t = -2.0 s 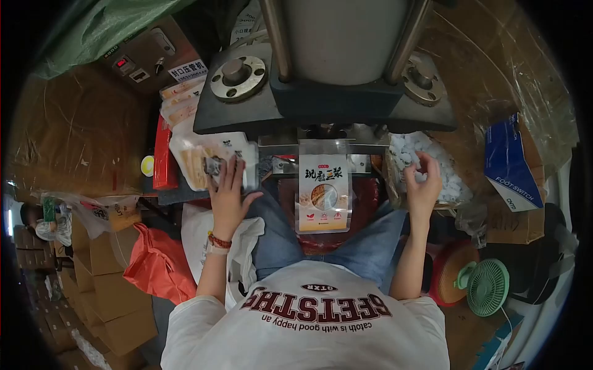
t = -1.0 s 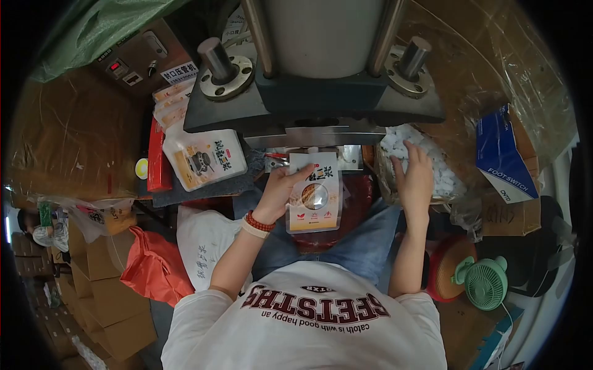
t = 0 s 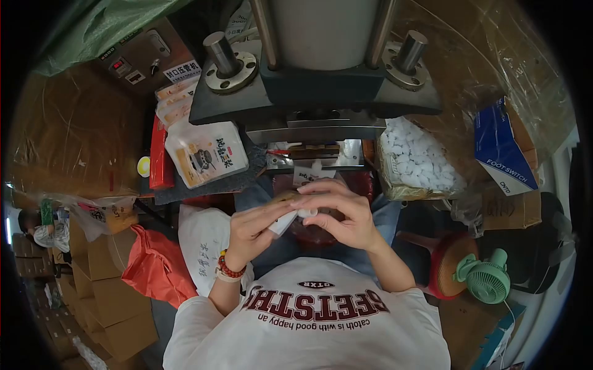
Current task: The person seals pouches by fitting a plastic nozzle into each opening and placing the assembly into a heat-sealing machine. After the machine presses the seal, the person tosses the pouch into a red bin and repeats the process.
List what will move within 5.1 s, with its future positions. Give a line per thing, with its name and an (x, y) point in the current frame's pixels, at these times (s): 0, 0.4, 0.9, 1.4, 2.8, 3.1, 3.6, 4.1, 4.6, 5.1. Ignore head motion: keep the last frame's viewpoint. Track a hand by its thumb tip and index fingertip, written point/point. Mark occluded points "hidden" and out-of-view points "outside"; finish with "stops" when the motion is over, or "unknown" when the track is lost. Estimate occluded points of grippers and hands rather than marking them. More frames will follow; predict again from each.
printed plastic pouch: (285, 215) (317, 187) (311, 179) (311, 179) hidden hidden hidden hidden hidden hidden
printed plastic pouch: (209, 154) (209, 154) (217, 165) (267, 209) (311, 163) hidden hidden hidden hidden hidden
printed plastic pouch: hidden hidden hidden (205, 155) (265, 198) (315, 202) (313, 184) (313, 184) hidden hidden
printed plastic pouch: hidden hidden hidden hidden (208, 155) (208, 155) (208, 155) (246, 186) (304, 198) (343, 221)
white plastic nozzle: (307, 212) (315, 146) (314, 152) (312, 162) hidden hidden hidden hidden hidden hidden
white plastic nozzle: hidden hidden (400, 157) (292, 200) (314, 148) hidden hidden hidden hidden hidden
white plastic nozzle: hidden hidden hidden hidden (299, 206) (317, 160) hidden hidden hidden hidden
left hand: (276, 220)/(289, 205) (309, 165)/(314, 170) (238, 190)/(230, 164) (271, 218)/(283, 201) (269, 211)/(281, 196) (315, 190)/(318, 195) (292, 167)/(290, 164) (245, 204)/(252, 184) (301, 206)/(307, 196) (336, 222)/(334, 226)
right hand: (308, 216)/(304, 201) (402, 149)/(412, 137) (395, 158)/(398, 146) (295, 226)/(297, 208) (304, 207)/(299, 195) (353, 175)/(363, 154) (391, 157)/(393, 148) (331, 194)/(331, 178) (321, 202)/(322, 185) (396, 172)/(395, 166)

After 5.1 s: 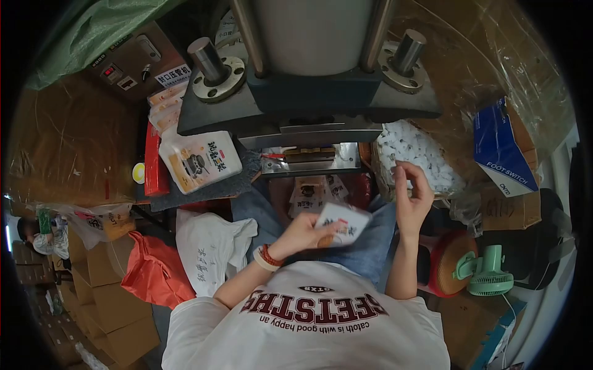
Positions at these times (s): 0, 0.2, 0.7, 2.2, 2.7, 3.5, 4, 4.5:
printed plastic pouch: (340, 225) (336, 268) (276, 257) (311, 188) (309, 187) hidden hidden hidden
printed plastic pouch: (203, 161) (203, 161) (203, 161) (203, 161) (207, 167) (278, 200) (316, 208) (312, 186)
white plastic nozzle: hidden hidden hidden hidden (387, 163) (337, 206) (315, 164) hidden
left hand: (333, 226)/(332, 230) (334, 270)/(334, 269) (266, 252)/(273, 250) (308, 168)/(312, 170) (244, 193)/(227, 168) (276, 218)/(285, 203) (306, 189)/(310, 196) (265, 164)/(239, 147)
right hand: (393, 174)/(393, 168) (343, 214)/(341, 207) (291, 187)/(291, 180) (390, 166)/(394, 155) (381, 172)/(384, 159) (336, 215)/(340, 200) (371, 172)/(381, 154) (393, 166)/(394, 159)

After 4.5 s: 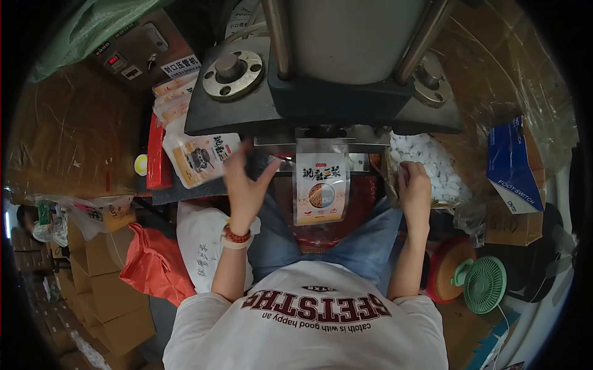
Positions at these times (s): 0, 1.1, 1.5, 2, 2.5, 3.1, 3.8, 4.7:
printed plastic pouch: (206, 157) (322, 198) (318, 188) (318, 188) hidden hidden hidden hidden
printed plastic pouch: hidden (210, 158) (208, 159) (258, 207) (298, 227) (325, 195) (322, 178) hidden
printed plastic pouch: hidden hidden hidden (208, 159) (208, 159) (208, 159) (255, 199) (319, 189)
white plastic nozzle: hidden hidden hidden (295, 206) (317, 223) hidden hidden hidden
left hand: (273, 163)/(247, 144) (314, 173)/(319, 175) (260, 169)/(221, 144) (253, 221)/(267, 204) (280, 231)/(294, 217) (316, 171)/(320, 172) (255, 216)/(269, 200) (272, 160)/(251, 144)
right hand: (402, 172)/(404, 165) (400, 162)/(406, 149) (403, 162)/(405, 152) (310, 214)/(298, 201) (324, 239)/(315, 220) (395, 168)/(396, 155) (299, 219)/(293, 204) (404, 159)/(407, 151)

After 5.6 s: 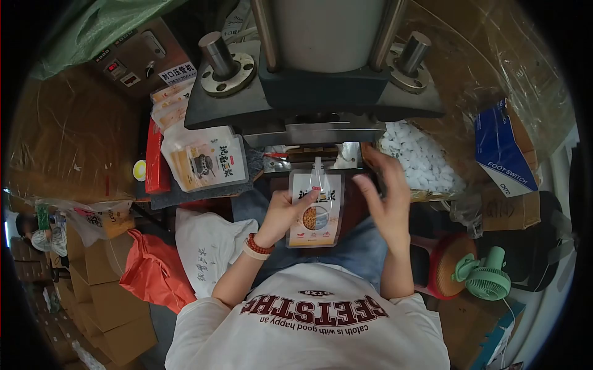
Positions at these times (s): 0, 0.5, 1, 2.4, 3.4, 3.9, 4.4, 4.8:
printed plastic pouch: (315, 207) (313, 182) (313, 182) hidden hidden hidden hidden hidden
printed plastic pouch: (211, 163) (211, 163) (256, 194) (312, 181) hidden hidden hidden hidden
printed plastic pouch: hidden hidden (203, 158) (234, 190) (316, 188) (316, 188) hidden hidden
printed plastic pouch: hidden hidden hidden (202, 159) (202, 159) (253, 197) (317, 197) (316, 188)
white plastic nozzle: hidden hidden hidden hidden (399, 153) (287, 203) (317, 154) hidden
left hand: (317, 196)/(318, 197) (278, 169)/(260, 152) (253, 213)/(263, 198) (238, 207)/(248, 189) (275, 165)/(252, 148) (257, 213)/(269, 196) (314, 178)/(320, 180) (311, 159)/(317, 163)
right hand: (358, 179)/(370, 153) (400, 158)/(403, 148) (306, 216)/(305, 196) (302, 208)/(309, 190) (396, 155)/(401, 146) (297, 207)/(291, 190) (382, 170)/(378, 159) (394, 162)/(397, 150)

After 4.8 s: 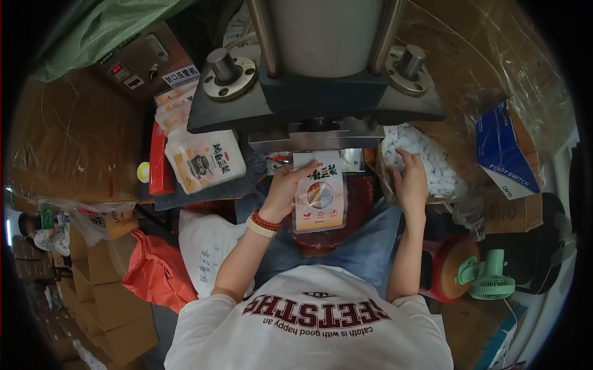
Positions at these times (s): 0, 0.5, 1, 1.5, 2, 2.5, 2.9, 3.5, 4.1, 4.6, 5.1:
printed plastic pouch: (208, 162) (223, 181) (261, 214) (316, 194) (316, 189) (316, 189) hidden hidden hidden hidden hidden
printed plastic pouch: hidden hidden (206, 163) (206, 163) (206, 163) (200, 167) (220, 198) (249, 209) (316, 196) (311, 191) (311, 191)
white plastic nozzle: hidden (407, 164) (299, 214) (314, 152) (316, 152) (318, 152) hidden hidden hidden hidden hidden
white plastic nozzle: hidden hidden hidden hidden hidden hidden hidden (308, 210) (315, 152) (317, 153) (319, 154)
left hand: (313, 162)/(319, 166) (241, 203)/(237, 176) (263, 226)/(280, 204) (313, 171)/(318, 172) (281, 169)/(283, 170) (229, 142)/(200, 131) (241, 213)/(237, 188) (250, 221)/(261, 201) (316, 175)/(321, 176) (241, 167)/(223, 158) outside
right hand: (396, 164)/(399, 153) (406, 163)/(408, 153) (315, 225)/(300, 214) (350, 215)/(349, 204) (305, 354)/(315, 350) (411, 155)/(414, 141) (396, 160)/(395, 149) (306, 221)/(299, 205) (407, 164)/(417, 147) (395, 166)/(397, 150) (403, 160)/(406, 150)

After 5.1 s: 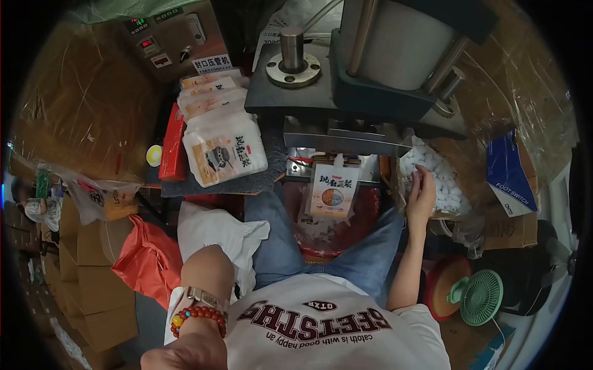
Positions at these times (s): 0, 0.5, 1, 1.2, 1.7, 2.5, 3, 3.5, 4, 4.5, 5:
printed plastic pouch: (227, 154) (227, 154) (245, 186) (256, 192) (312, 226) (338, 198) (333, 201) (333, 201) hidden hidden hidden
printed plastic pouch: hidden hidden (228, 154) (228, 154) (228, 154) (228, 154) (243, 176) (325, 243) (338, 197) stops
printed plastic pouch: hidden hidden hidden hidden hidden hidden hidden (232, 155) (232, 155) (246, 186) (325, 227)
white plastic nozzle: hidden (432, 202) (429, 222) (342, 241) (342, 245) hidden hidden (343, 191) hidden hidden hidden
white plastic nozzle: hidden hidden hidden hidden hidden hidden (424, 185) (349, 238) hidden hidden hidden
white plastic nozzle: hidden hidden hidden hidden hidden hidden hidden hidden hidden (401, 184) (351, 221)
left hand: outside outside (259, 205)/(260, 181) (260, 211)/(266, 194) (291, 236)/(313, 222) (333, 176)/(336, 182) (262, 199)/(256, 173) (306, 245)/(326, 230) (332, 177)/(336, 180) (257, 206)/(256, 183) (297, 230)/(317, 216)
right hand: (417, 175)/(420, 166) (429, 202)/(442, 198) (427, 221)/(437, 213) (339, 241)/(344, 230) (346, 248)/(351, 237) (415, 172)/(420, 160) (420, 184)/(422, 175) (341, 248)/(347, 228) (403, 171)/(406, 164) (395, 188)/(401, 175) (344, 238)/(348, 222)

